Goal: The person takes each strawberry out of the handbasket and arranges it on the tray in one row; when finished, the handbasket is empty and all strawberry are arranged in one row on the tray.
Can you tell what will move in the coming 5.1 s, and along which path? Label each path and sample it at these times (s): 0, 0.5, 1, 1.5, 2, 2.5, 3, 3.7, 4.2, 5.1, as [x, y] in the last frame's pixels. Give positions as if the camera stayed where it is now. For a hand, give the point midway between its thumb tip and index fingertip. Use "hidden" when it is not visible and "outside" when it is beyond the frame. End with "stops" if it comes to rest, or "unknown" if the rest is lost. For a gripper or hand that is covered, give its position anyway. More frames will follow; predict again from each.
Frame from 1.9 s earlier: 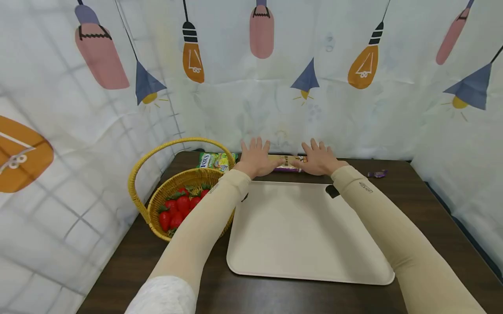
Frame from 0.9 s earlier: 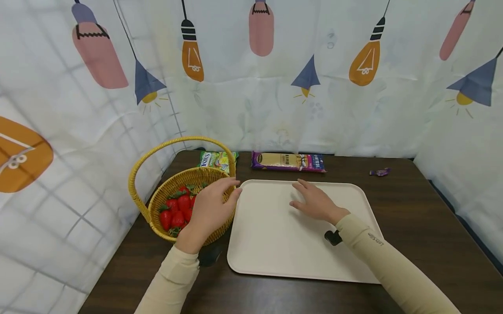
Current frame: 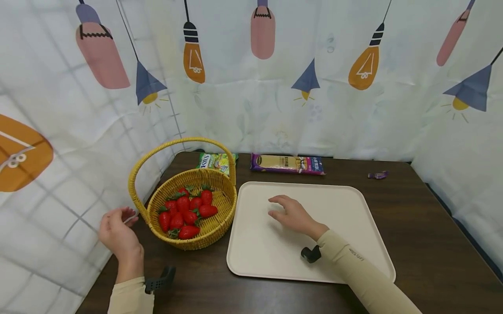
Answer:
red strawberry: [188, 232] [188, 232] [188, 232] [188, 232] [188, 232] [188, 232] [183, 234] [183, 234] [182, 233] [195, 216]
left hand: [111, 210] [137, 197] [141, 196] stops
right hand: [261, 208] [242, 204] [216, 196] [189, 208] [182, 219] [184, 231] [181, 237] [174, 237] [169, 239] [183, 219]

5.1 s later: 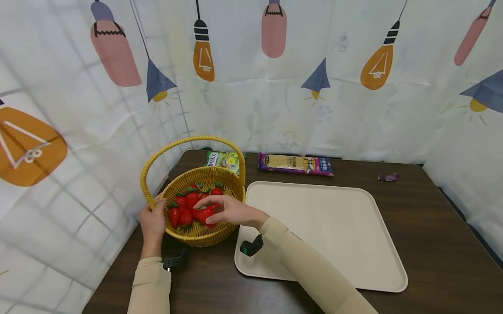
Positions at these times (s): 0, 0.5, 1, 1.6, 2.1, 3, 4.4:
red strawberry: [204, 215] [231, 204] [257, 199] [258, 198] [256, 203] [253, 205] [256, 200]
right hand: [191, 217] [221, 200] [247, 194] [249, 195] [247, 199] [249, 197] [203, 196]

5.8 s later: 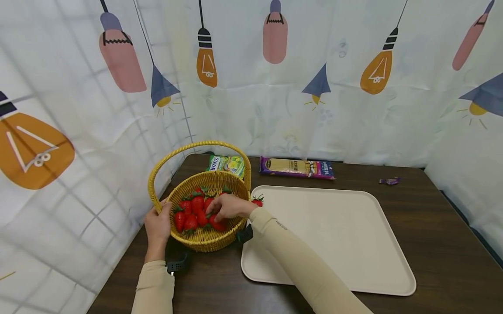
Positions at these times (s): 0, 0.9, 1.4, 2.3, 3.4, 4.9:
red strawberry: [219, 223] [213, 227] [213, 216] [255, 206] [275, 202] [268, 207]
right hand: [201, 220] [198, 226] [202, 213] [246, 201] [267, 198] [260, 204]

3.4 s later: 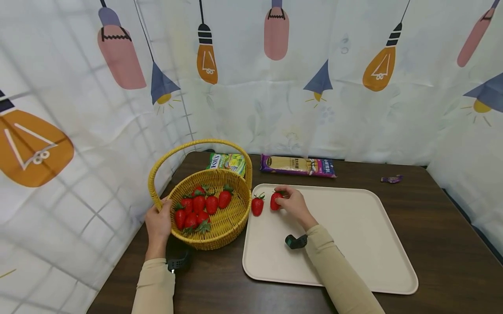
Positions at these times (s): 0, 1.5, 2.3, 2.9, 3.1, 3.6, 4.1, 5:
red strawberry: [203, 219] [203, 219] [203, 219] [203, 219] [203, 219] [203, 219] [203, 219] [204, 230]
right hand: [268, 196] [261, 203] [260, 189] [216, 198] [206, 201] [194, 204] [193, 211] [190, 226]

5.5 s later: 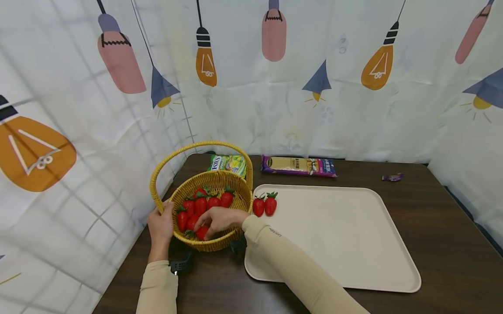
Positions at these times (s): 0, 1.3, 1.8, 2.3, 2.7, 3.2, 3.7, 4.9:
red strawberry: [203, 233] [215, 215] [224, 205] [238, 205] [254, 206] [277, 203] [289, 203] [288, 206]
right hand: [191, 239] [199, 218] [210, 208] [223, 207] [239, 205] [261, 201] [278, 200] [279, 204]

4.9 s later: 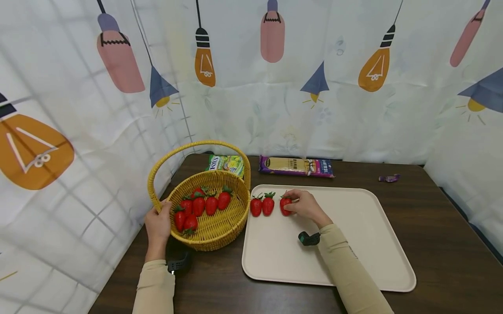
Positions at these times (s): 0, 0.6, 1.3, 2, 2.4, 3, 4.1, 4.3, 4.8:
right hand: [277, 204] [275, 205] [273, 204] [275, 190] [246, 193] [202, 205] [181, 220] [181, 222] [178, 225]

